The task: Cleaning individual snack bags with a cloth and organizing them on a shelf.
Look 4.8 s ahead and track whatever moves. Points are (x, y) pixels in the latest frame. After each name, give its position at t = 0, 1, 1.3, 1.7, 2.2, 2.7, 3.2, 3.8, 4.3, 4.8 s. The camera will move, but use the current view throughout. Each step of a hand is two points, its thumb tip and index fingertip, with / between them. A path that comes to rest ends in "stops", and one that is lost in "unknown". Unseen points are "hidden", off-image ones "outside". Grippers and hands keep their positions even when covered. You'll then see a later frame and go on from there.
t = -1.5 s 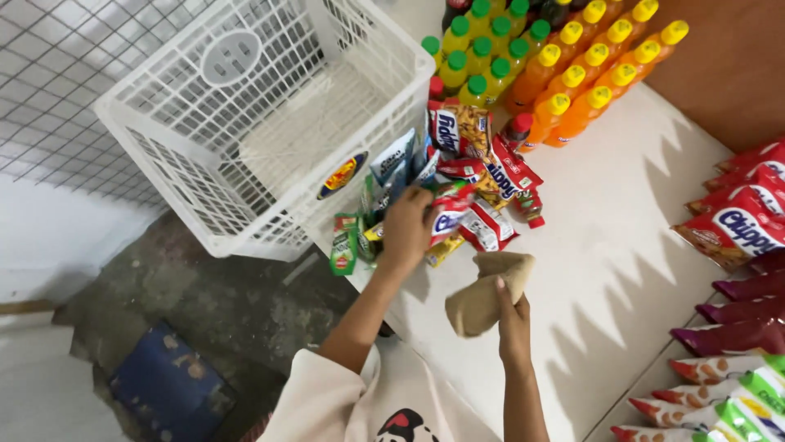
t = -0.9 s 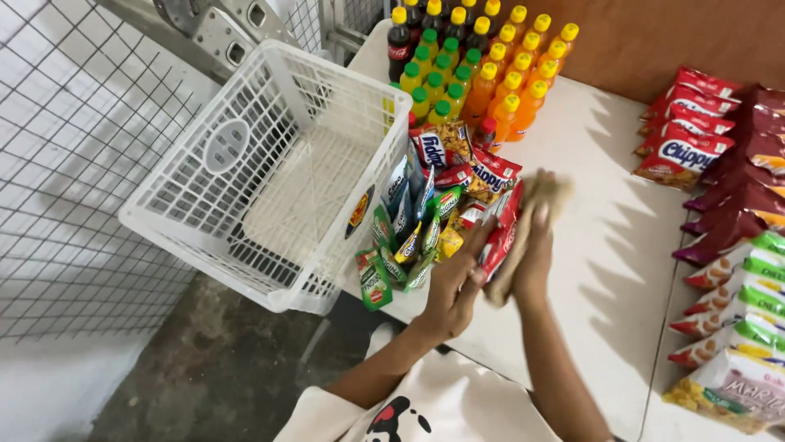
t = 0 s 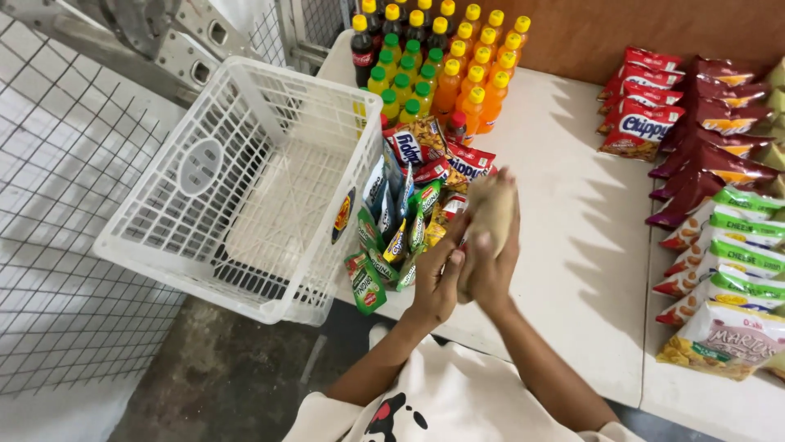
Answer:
tan cleaning cloth: (488, 223) (564, 243) (515, 216) (535, 271) (615, 293) (602, 306) (601, 312) (567, 297) (575, 315) (553, 239)
red Chippy snack bag: (464, 243) (508, 242) (494, 256) (492, 218) (579, 210) (610, 159) (628, 151) stops
red Chippy snack bag: (466, 166) (466, 166) (466, 166) (466, 166) (466, 166) (466, 166) (466, 166) (445, 168) (482, 163) (523, 232)
left hand: (457, 255)/(473, 258) (507, 261)/(471, 227) (478, 254)/(465, 229) (476, 214)/(451, 197) (567, 224)/(543, 205) (593, 172)/(576, 157) (572, 177)/(567, 153) (460, 174)/(469, 161) (485, 143)/(485, 143) (509, 194)/(517, 200)
right hand: (477, 230)/(506, 176) (535, 227)/(564, 219) (527, 254)/(516, 235) (518, 276)/(513, 253) (603, 282)/(608, 284) (593, 300)/(589, 296) (601, 314)/(597, 311) (553, 297)/(560, 292) (566, 319)/(571, 311) (546, 285)/(588, 218)

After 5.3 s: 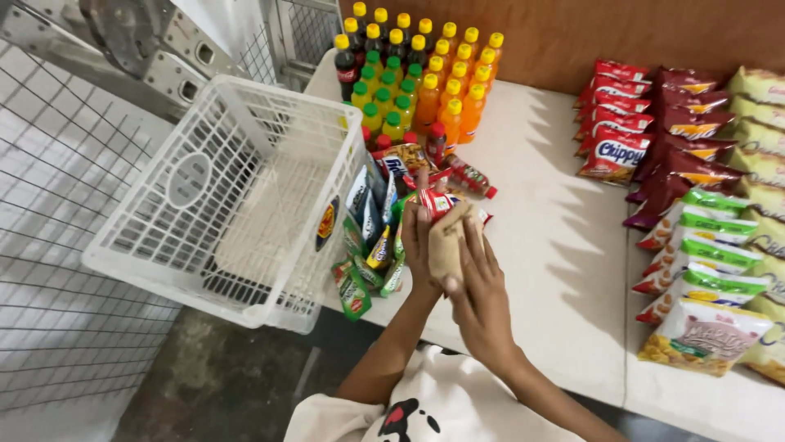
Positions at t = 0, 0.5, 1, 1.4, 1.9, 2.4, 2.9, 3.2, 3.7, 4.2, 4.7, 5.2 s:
tan cleaning cloth: (449, 243) (445, 225) (494, 186) (528, 189) (516, 221) (557, 218) (506, 204) (487, 208) (509, 226) (536, 290) (689, 287) (637, 242)
red Chippy snack bag: (435, 205) (438, 190) (461, 212) (471, 211) (458, 222) (480, 227) (472, 222) (455, 233) (514, 245) (515, 253) (554, 169) (606, 171)
left hand: (419, 208)/(433, 222) (412, 197)/(430, 181) (425, 191)/(431, 193) (485, 222)/(469, 209) (454, 233)/(449, 221) (478, 246)/(464, 240) (487, 237)/(482, 206) (472, 241)/(468, 221) (502, 256)/(478, 177) (505, 280)/(488, 241) (523, 191)/(519, 165) (568, 182)/(578, 168)
right hand: (443, 278)/(451, 230) (435, 263)/(442, 219) (480, 174)/(489, 152) (509, 181)/(531, 151) (497, 218)/(527, 172) (574, 204)/(567, 210) (505, 219)/(505, 183) (481, 233)/(492, 197) (553, 219)/(520, 217) (522, 276)/(533, 270) (684, 307)/(666, 270) (641, 256)/(649, 230)

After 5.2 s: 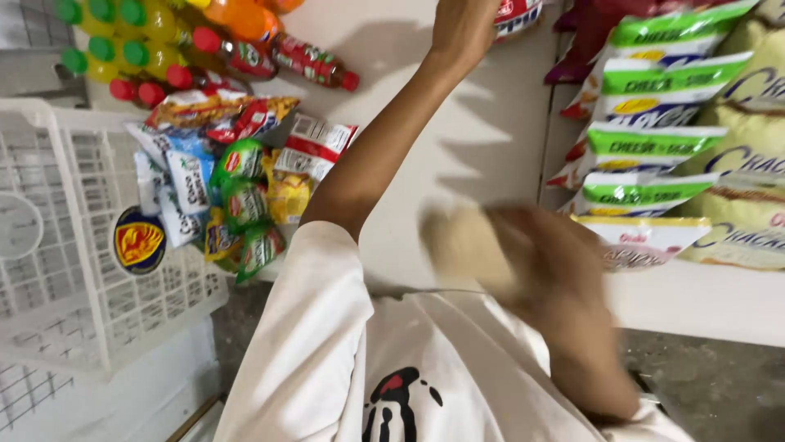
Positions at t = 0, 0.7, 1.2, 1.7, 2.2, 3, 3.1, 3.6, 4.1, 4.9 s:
tan cleaning cloth: (466, 249) (470, 210) (462, 221) (414, 239) (450, 234) (402, 166) (419, 181) (413, 209) (332, 210) (255, 274)
red Chippy snack bag: (518, 15) (493, 32) outside stops
red Chippy snack bag: (315, 149) (315, 149) (315, 149) (356, 140) (388, 180) (390, 207) (394, 205) (377, 204) (319, 213) (239, 236)
left hand: (481, 32)/(491, 1) (473, 67)/(454, 27) (278, 153)/(259, 134) (332, 164)/(305, 140) (378, 192)/(340, 150) (381, 236)/(348, 191) (386, 245)/(353, 191) (297, 216)/(335, 167) (260, 204)/(300, 182) (229, 281)/(233, 265)
right hand: (469, 271)/(490, 220) (457, 222)/(480, 184) (444, 226)/(464, 188) (403, 239)/(418, 209) (430, 222)/(470, 200) (408, 180)/(400, 156) (423, 176)/(420, 153) (427, 216)/(432, 193) (307, 189)/(329, 153) (255, 285)/(229, 283)

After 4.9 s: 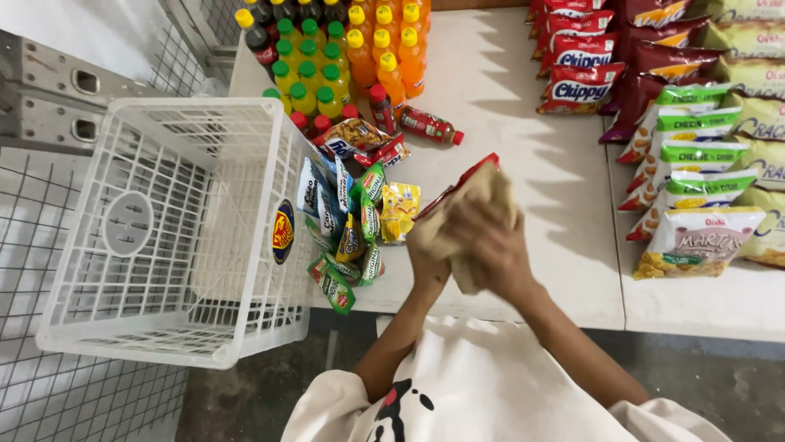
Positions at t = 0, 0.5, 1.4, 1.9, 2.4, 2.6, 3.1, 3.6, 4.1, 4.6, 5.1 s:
tan cleaning cloth: (466, 221) (451, 240) (506, 198) (492, 218) (565, 236) (566, 251) (582, 254) (584, 251) (561, 251) (536, 176) (505, 213)
red Chippy snack bag: (464, 187) (486, 199) (440, 227) (459, 187) (584, 123) (583, 117) (588, 110) (585, 101) stops
red Chippy snack bag: (350, 139) (350, 139) (350, 139) (350, 139) (350, 139) (350, 139) (350, 139) (350, 139) (356, 135) (482, 163) (459, 174)
left hand: (460, 214)/(459, 206) (458, 245)/(456, 242) (443, 227)/(431, 211) (450, 206)/(446, 196) (560, 147)/(545, 122) (566, 130)/(541, 112) (562, 152)/(533, 108) (513, 143)/(493, 103) (345, 129)/(348, 115) (460, 168)/(433, 130) (476, 206)/(453, 151)
right hand: (451, 240)/(442, 227) (438, 272)/(428, 257) (519, 190)/(521, 163) (498, 213)/(511, 181) (574, 218)/(578, 213) (572, 234)/(572, 221) (592, 240)/(587, 232) (586, 235)/(572, 226) (571, 219)/(558, 199) (536, 173)/(591, 127) (501, 220)/(510, 181)

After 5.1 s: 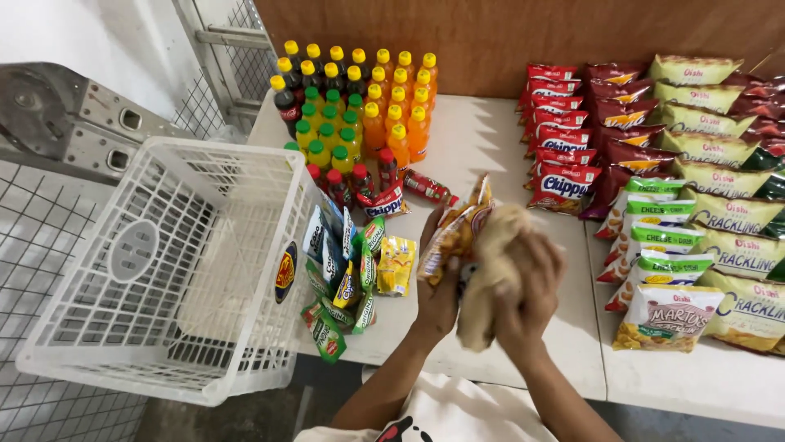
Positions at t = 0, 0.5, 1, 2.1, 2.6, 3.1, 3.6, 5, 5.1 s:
tan cleaning cloth: (493, 273) (499, 272) (506, 208) (510, 258) (517, 264) (515, 261) (527, 278) (568, 289) (563, 298)
red Chippy snack bag: (454, 233) (481, 237) (497, 248) (448, 222) (443, 234) (471, 246) (469, 237) (548, 218) (559, 213)
left hand: (468, 264)/(449, 215) (498, 254)/(467, 216) (492, 273)/(485, 227) (423, 238)/(430, 225) (407, 243)/(424, 222) (476, 305)/(438, 233) (462, 257)/(453, 231) (540, 231)/(522, 212) (549, 224)/(531, 206)
right hand: (489, 278)/(498, 244) (501, 257)/(497, 230) (512, 196)/(509, 175) (504, 257)/(532, 230) (499, 246)/(501, 229) (507, 239)/(516, 228) (521, 266)/(553, 252) (575, 271)/(582, 269) (571, 278)/(577, 278)

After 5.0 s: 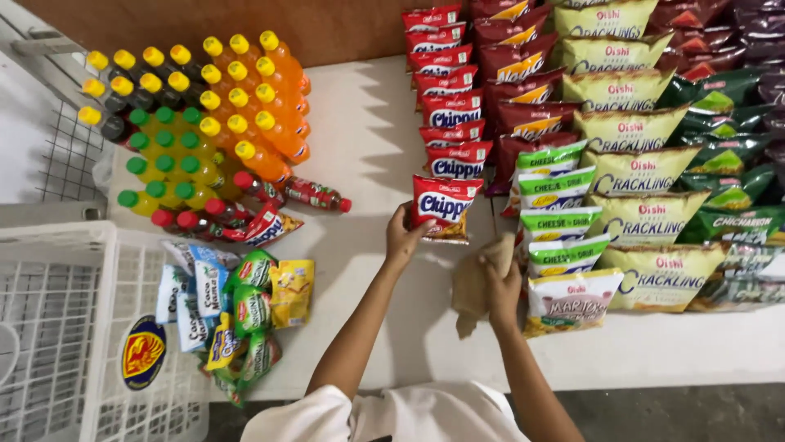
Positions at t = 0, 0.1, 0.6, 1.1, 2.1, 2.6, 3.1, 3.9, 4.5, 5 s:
tan cleaning cloth: (478, 282) (477, 290) (468, 291) (474, 274) (357, 352) (332, 304) (318, 330) (368, 331) (361, 334) (294, 334)
red Chippy snack bag: (443, 209) (460, 196) (451, 193) stops
red Chippy snack bag: (269, 227) (269, 227) (269, 227) (269, 227) (338, 311) (305, 304) (299, 314) (316, 331) (257, 329) (275, 372)
left hand: (440, 223)/(422, 201) (453, 210)/(434, 188) (438, 212)/(408, 198) (318, 283)/(302, 264) (327, 304)/(327, 292) (315, 338)/(317, 329) (312, 347)/(300, 314) (230, 393)/(259, 319) (287, 351)/(243, 328) (296, 405)/(262, 361)
right hand: (482, 262)/(493, 255) (483, 268)/(493, 262) (477, 268)/(486, 272) (461, 279)/(460, 276) (316, 315)/(319, 297) (329, 329)/(345, 294) (307, 313)/(338, 279) (354, 317)/(359, 294) (356, 351)/(374, 322) (280, 322)/(298, 312)

